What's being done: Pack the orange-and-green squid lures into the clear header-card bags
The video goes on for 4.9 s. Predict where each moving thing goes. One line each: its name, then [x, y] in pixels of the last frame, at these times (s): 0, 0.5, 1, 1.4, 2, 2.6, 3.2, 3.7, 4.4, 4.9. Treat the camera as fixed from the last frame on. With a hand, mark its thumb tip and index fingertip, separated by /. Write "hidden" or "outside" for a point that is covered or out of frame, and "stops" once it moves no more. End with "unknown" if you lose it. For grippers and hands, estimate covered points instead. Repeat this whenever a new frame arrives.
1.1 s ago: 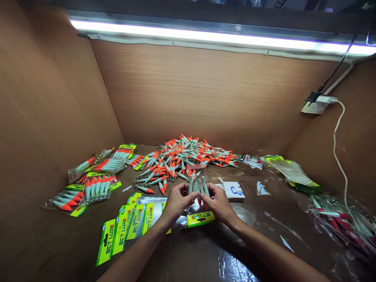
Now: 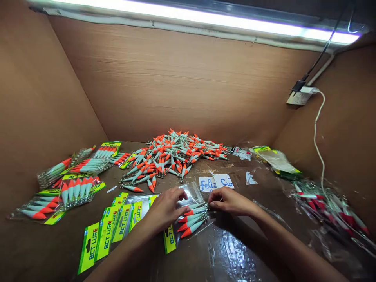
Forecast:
clear header-card bag with orange-and-green squid lures: [188, 222] [192, 221] [193, 219] [193, 219] [194, 218] [196, 218] [197, 216] [193, 214] stops
left hand: [189, 209]/[188, 201] [194, 229]/[196, 219] [194, 233]/[194, 221] [193, 233]/[193, 221] [193, 232]/[194, 222] [193, 234]/[199, 219] [198, 236]/[201, 218] [205, 213]/[204, 211] [209, 208]/[209, 207] [209, 206]/[210, 205]
right hand: [213, 204]/[211, 206] [210, 203]/[211, 205] [209, 211]/[208, 210] [209, 211]/[207, 210] [210, 211]/[209, 210] [217, 207]/[213, 206] stops

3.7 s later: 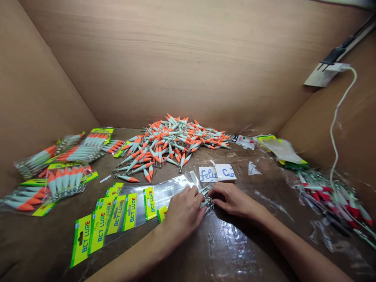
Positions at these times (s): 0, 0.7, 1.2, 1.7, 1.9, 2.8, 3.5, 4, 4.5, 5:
left hand: [204, 207]/[203, 204] [208, 201]/[209, 201] [209, 199]/[209, 198] [209, 198]/[209, 199] [209, 198]/[209, 200] [207, 198]/[208, 198] [213, 202]/[209, 198] [211, 201]/[208, 197] [212, 204]/[210, 197] [203, 215]/[206, 207]

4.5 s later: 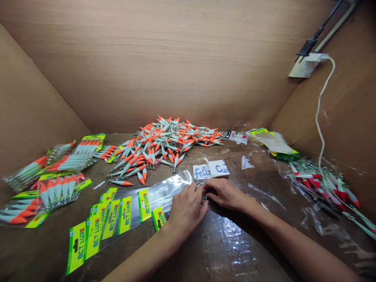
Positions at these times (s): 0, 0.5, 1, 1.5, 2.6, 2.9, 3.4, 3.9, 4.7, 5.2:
clear header-card bag with orange-and-green squid lures: [186, 206] [191, 203] [190, 204] [189, 207] [187, 210] stops
left hand: [204, 201]/[203, 194] [196, 212]/[199, 204] [194, 223]/[198, 199] [192, 222]/[188, 193] [192, 193]/[190, 192] [190, 191]/[192, 192] [191, 191]/[190, 194] [191, 192]/[191, 191] [192, 196]/[188, 195] [190, 193]/[188, 197]
right hand: [209, 195]/[204, 193] [208, 196]/[201, 193] [208, 195]/[203, 191] [205, 193]/[200, 187] [204, 192]/[199, 187] [204, 193]/[199, 188] [204, 193]/[198, 190] [203, 195]/[196, 190] stops

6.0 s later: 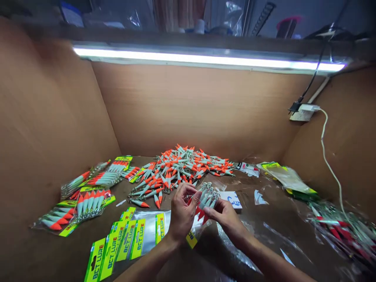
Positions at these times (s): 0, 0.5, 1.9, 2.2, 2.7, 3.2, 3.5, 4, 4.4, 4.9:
clear header-card bag with orange-and-green squid lures: [203, 208] [202, 179] [204, 184] [204, 183] [203, 185] [208, 184] [208, 184] [210, 187] [208, 187] [208, 184]
left hand: [200, 191]/[197, 191] [204, 173]/[206, 170] [215, 185]/[211, 184] [212, 186]/[210, 185] [213, 186]/[209, 188] [213, 181]/[213, 183] [212, 181]/[214, 181] [211, 178]/[210, 178] [209, 181]/[205, 177] [210, 182]/[205, 181]
right hand: [207, 205]/[202, 199] [209, 174]/[203, 171] [211, 179]/[210, 174] [213, 177]/[211, 176] [209, 179]/[206, 180] [216, 172]/[213, 175] [214, 174]/[211, 177] [216, 171]/[214, 174] [213, 174]/[212, 176] [213, 172]/[212, 175]

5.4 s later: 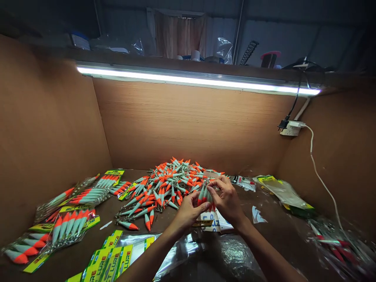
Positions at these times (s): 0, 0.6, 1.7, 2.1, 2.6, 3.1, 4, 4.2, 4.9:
clear header-card bag with orange-and-green squid lures: [204, 201] [201, 205] [197, 204] [195, 204] [194, 201] [194, 200] [197, 206] stops
left hand: [211, 204]/[210, 196] [209, 200]/[205, 199] [206, 202]/[201, 201] [204, 202]/[200, 204] [198, 202]/[197, 205] [201, 194]/[200, 191] [205, 199]/[202, 195] [205, 198]/[203, 198] [206, 201]/[203, 197]
right hand: [210, 187]/[209, 189] [206, 192]/[205, 194] [203, 197]/[201, 201] [200, 200]/[197, 204] [198, 202]/[196, 203] [203, 190]/[203, 188] [209, 192]/[205, 193] [209, 193]/[205, 196] [206, 195]/[200, 187]

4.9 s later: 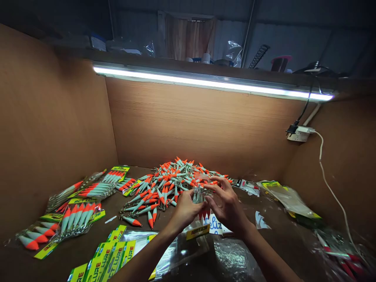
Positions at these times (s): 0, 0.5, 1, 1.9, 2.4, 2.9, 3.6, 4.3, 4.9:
clear header-card bag with orange-and-green squid lures: [199, 206] [199, 206] [197, 201] [197, 197] [197, 197] [198, 203] [194, 214] [192, 210] [196, 200]
left hand: [209, 202]/[207, 198] [207, 201]/[205, 200] [205, 192]/[202, 187] [198, 188]/[197, 189] [196, 190]/[194, 192] [194, 186]/[199, 183] [189, 186]/[190, 191] [188, 180]/[189, 181] [191, 187]/[186, 186]
right hand: [210, 196]/[205, 187] [210, 201]/[206, 205] [212, 192]/[210, 193] [202, 199]/[202, 201] [202, 199]/[202, 201] [201, 201]/[200, 203] [201, 208]/[198, 211] [199, 205]/[200, 207] [203, 196]/[203, 199]

